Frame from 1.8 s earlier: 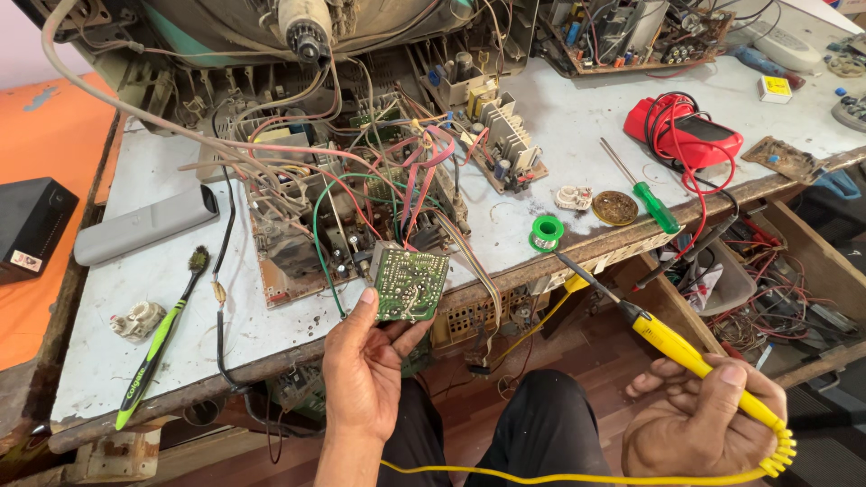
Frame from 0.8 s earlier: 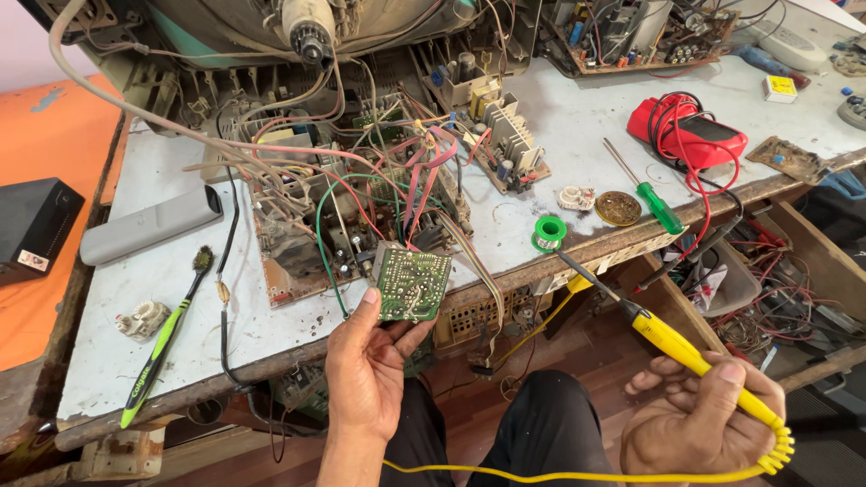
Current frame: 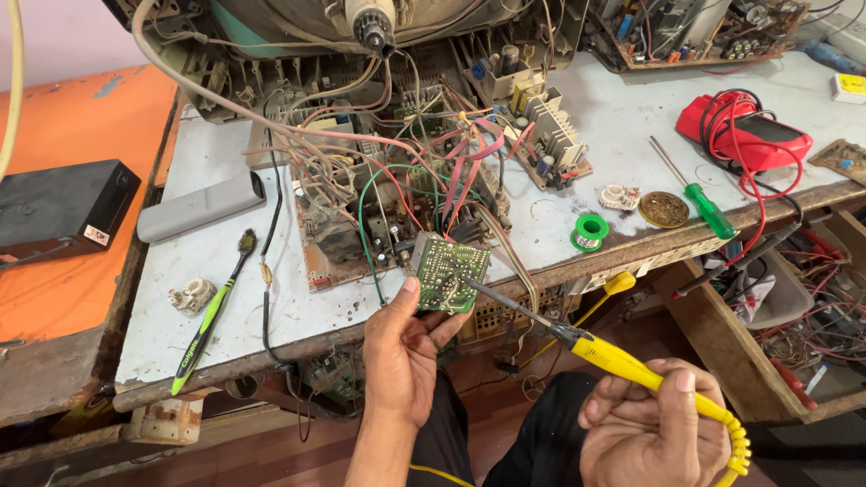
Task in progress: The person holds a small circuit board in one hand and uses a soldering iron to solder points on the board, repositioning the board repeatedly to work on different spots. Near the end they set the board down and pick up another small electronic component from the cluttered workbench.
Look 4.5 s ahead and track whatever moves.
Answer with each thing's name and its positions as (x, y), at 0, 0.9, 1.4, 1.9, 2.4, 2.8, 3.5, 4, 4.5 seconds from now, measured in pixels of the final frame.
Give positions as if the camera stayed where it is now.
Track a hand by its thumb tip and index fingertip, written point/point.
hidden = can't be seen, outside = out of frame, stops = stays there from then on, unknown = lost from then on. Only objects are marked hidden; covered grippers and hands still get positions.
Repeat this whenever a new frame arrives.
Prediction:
small green circuit board: (451, 276) (452, 275) (450, 274) (428, 285) stops
yellow soldering iron: (604, 356) (603, 351) (641, 358) (643, 356) (619, 319) (635, 307) (622, 282) (620, 262) (614, 261)
left hand: (405, 282)/(437, 280) (407, 281)/(440, 278) (404, 283)/(436, 276) (375, 293)/(409, 287) stops
right hand: (694, 377)/(656, 372) (692, 369)/(655, 366) (743, 394)/(700, 394) (732, 394)/(719, 390) (685, 339)/(678, 339) (694, 326)/(685, 326) (675, 295)/(673, 295) (663, 272)/(661, 274) (661, 273)/(662, 275)

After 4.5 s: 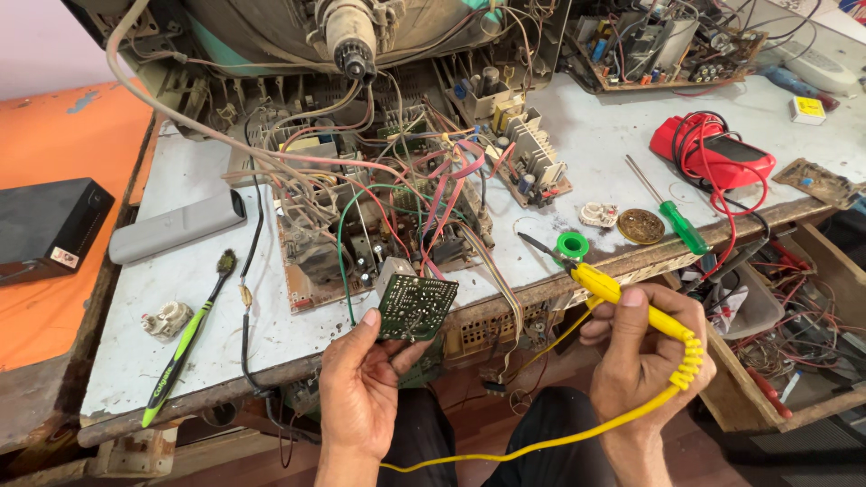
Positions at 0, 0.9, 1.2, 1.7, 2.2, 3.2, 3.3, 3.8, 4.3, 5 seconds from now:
yellow soldering iron: (597, 281) (682, 288) (676, 282) (659, 274) (691, 341) (559, 371) (559, 369) (558, 370) (557, 379) (553, 386)
left hand: (364, 318)/(390, 316) (355, 313)/(387, 307) (355, 314)/(387, 308) (355, 315)/(388, 308) (362, 312)/(391, 306) (364, 303)/(396, 299) stops
right hand: (643, 294)/(643, 295) (734, 301)/(730, 309) (726, 293)/(720, 301) (707, 284)/(704, 289) (783, 388)/(746, 373) (635, 384)/(608, 378) (635, 384)/(607, 379) (636, 383)/(606, 375) (641, 410)/(617, 404) (637, 428)/(617, 422)

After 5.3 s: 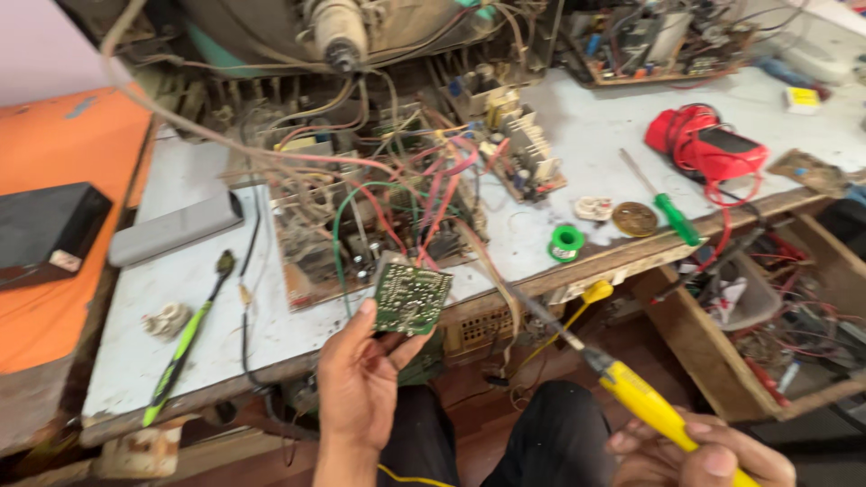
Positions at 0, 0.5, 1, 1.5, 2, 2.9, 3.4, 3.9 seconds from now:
yellow soldering iron: (629, 388) (691, 335) (630, 205) (648, 218) (626, 208) (605, 201) (629, 205) (624, 202)
right hand: (723, 445)/(702, 441) (743, 384)/(740, 374) (541, 252)/(595, 228) (562, 270)/(622, 253) (556, 264)/(593, 239) (554, 259)/(585, 232) (544, 255)/(597, 234) (551, 251)/(589, 235)

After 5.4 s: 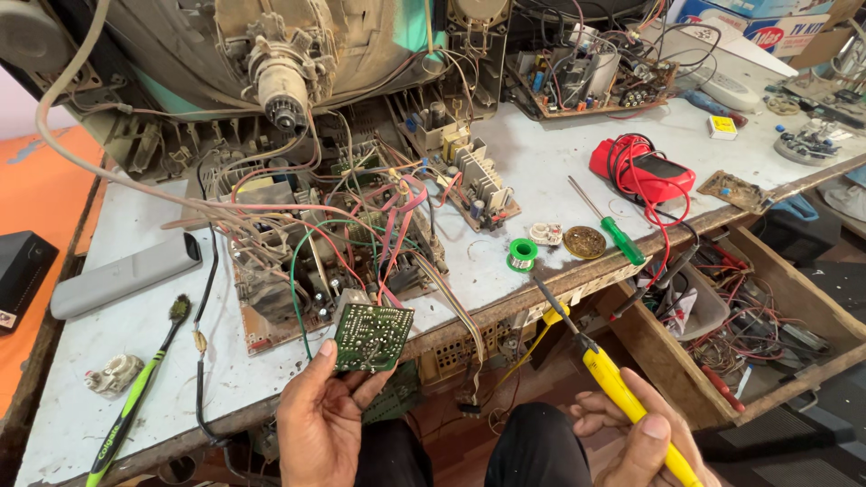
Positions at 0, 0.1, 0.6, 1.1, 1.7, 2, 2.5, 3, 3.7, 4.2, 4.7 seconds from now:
yellow soldering iron: (605, 373) (605, 372) (599, 366) (603, 364) (600, 364) (604, 364) (601, 366) (598, 363) (594, 398) (511, 410) (507, 402)
right hand: (664, 422)/(641, 375) (664, 420)/(640, 374) (654, 401)/(628, 366) (659, 402)/(631, 365) (653, 397)/(624, 364) (658, 400)/(630, 365) (655, 402)/(628, 364) (653, 395)/(624, 361) (669, 418)/(608, 380) (575, 424)/(527, 398) (567, 414)/(519, 391)

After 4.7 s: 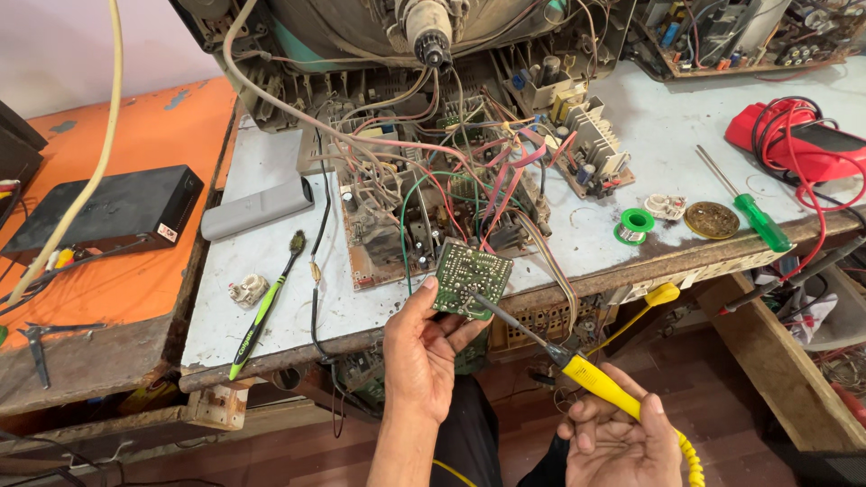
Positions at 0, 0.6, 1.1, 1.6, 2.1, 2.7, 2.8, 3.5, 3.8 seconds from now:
yellow soldering iron: (590, 379) (584, 381) (569, 395) (723, 384) (718, 362) (715, 354) (715, 354) (707, 382) (604, 393)
right hand: (658, 401)/(604, 370) (653, 409)/(604, 375) (632, 446)/(598, 404) (796, 453)/(753, 401) (783, 414)/(749, 370) (773, 398)/(744, 356) (773, 398)/(742, 356) (800, 439)/(737, 380) (684, 429)/(629, 390)

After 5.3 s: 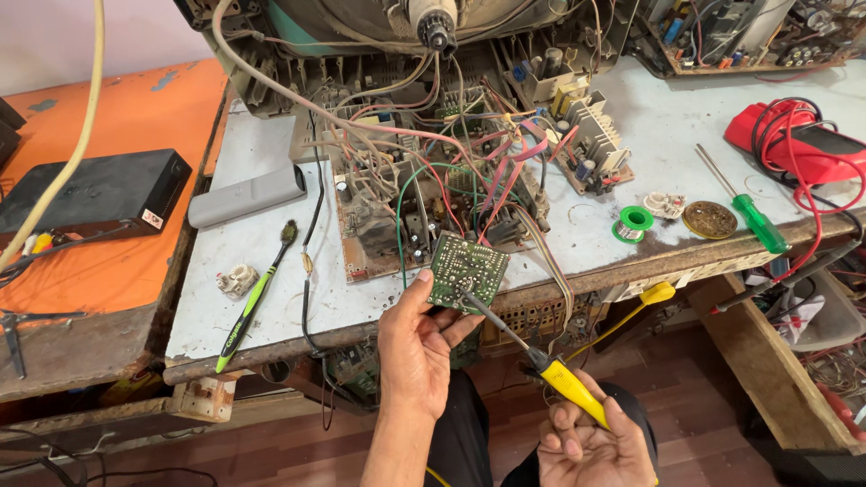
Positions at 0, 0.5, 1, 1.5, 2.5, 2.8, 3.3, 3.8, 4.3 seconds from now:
yellow soldering iron: (566, 383) (709, 390) (714, 362) (706, 349) (680, 384) (595, 394) (583, 386) (576, 376) (570, 374)
right hand: (619, 406)/(576, 374) (777, 434)/(722, 387) (782, 414)/(746, 372) (767, 396)/(735, 355) (771, 433)/(710, 380) (679, 428)/(621, 387) (658, 417)/(605, 382) (629, 392)/(582, 367) (615, 387)/(573, 367)

